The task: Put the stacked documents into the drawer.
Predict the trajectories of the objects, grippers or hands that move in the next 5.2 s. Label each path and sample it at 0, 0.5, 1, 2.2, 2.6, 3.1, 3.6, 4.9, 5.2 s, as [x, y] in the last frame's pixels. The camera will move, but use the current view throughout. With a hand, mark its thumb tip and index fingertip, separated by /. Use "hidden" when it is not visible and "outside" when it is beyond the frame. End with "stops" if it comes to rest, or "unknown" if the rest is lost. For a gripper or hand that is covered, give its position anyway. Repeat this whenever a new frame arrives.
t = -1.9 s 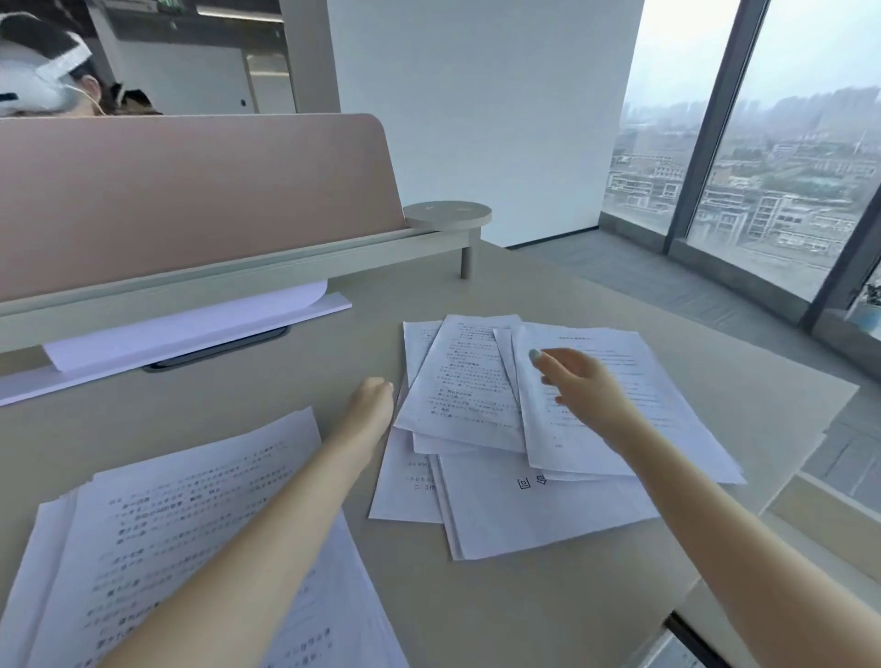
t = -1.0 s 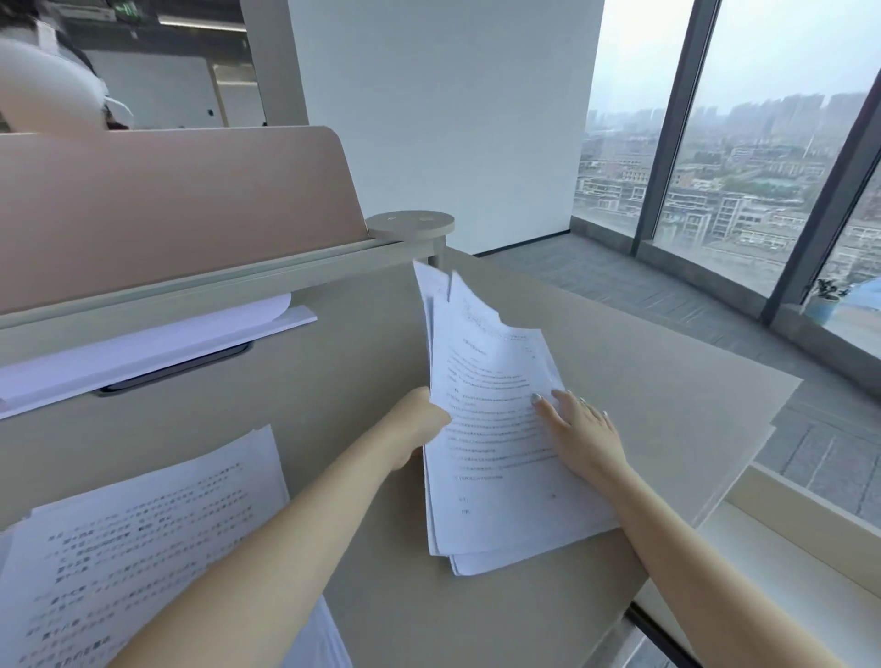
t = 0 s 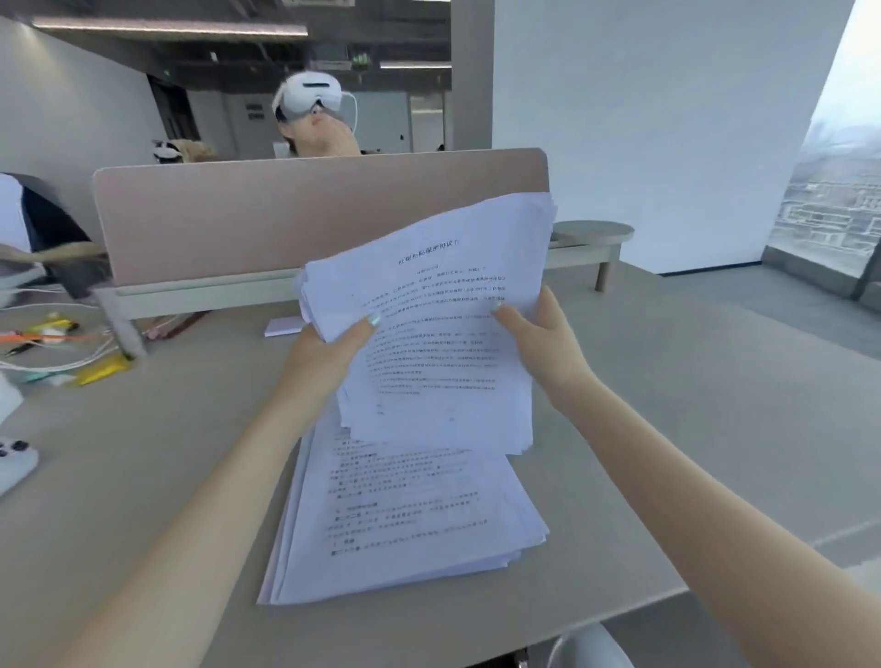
bundle of printed documents: [434, 331] [399, 405] [410, 470] [458, 428] [469, 237] [492, 299] [498, 350] [461, 326] [465, 331]
left hand: [383, 309]/[376, 299] [313, 331]/[308, 329] [336, 424]/[347, 425] [413, 429]/[422, 399] [414, 272]/[408, 254] [422, 299]/[430, 302] [442, 311]/[443, 311] [377, 264]/[400, 278] [396, 220]/[427, 244]
right hand: [497, 301]/[499, 283] [473, 372]/[465, 346] [489, 438]/[486, 431] [508, 372]/[490, 383] [533, 227]/[528, 217] [545, 297]/[536, 299] [574, 295]/[550, 303] [534, 295]/[506, 306] [529, 255]/[514, 254]

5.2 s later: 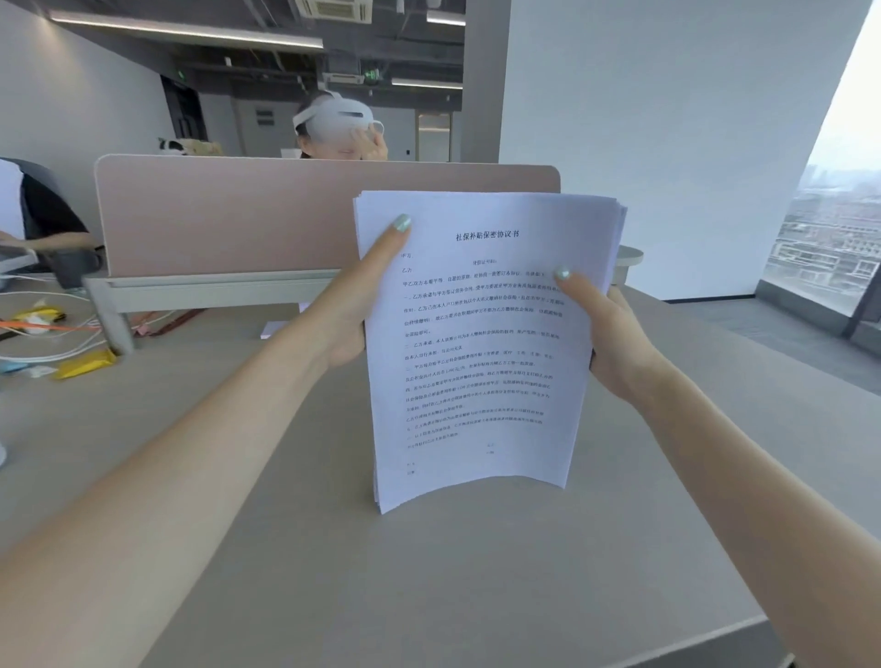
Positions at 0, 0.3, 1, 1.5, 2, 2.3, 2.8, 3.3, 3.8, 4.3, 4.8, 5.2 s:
bundle of printed documents: [482, 344] [484, 345] [498, 350] [748, 485] outside outside outside outside outside stops
left hand: [415, 223]/[445, 250] [416, 252]/[433, 253] [445, 272]/[454, 270] [641, 393]/[654, 392] outside outside outside outside outside [815, 570]/[803, 535] [820, 579]/[810, 538] [820, 579]/[810, 540]
right hand: [552, 269]/[536, 267] [555, 305]/[535, 300] [559, 456]/[544, 446] [860, 607]/[830, 569] outside outside outside outside outside outside outside outside

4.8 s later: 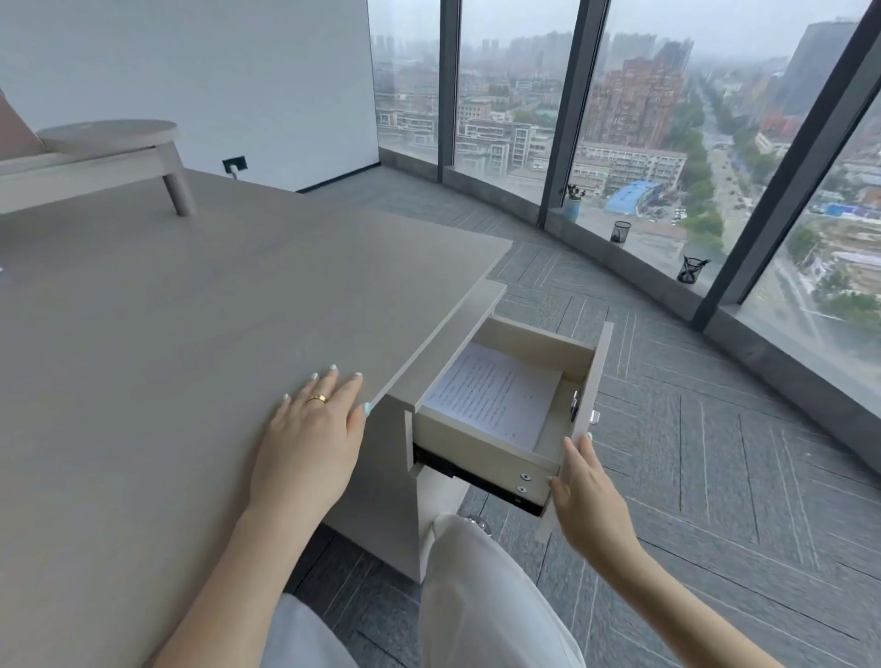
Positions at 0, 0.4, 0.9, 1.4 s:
beige cabinet drawer with lock: [509, 413] [489, 401] [473, 383] [448, 382]
right hand: [557, 473]/[563, 437] [492, 448]/[509, 415] [442, 425]/[468, 384] [399, 421]/[439, 369]

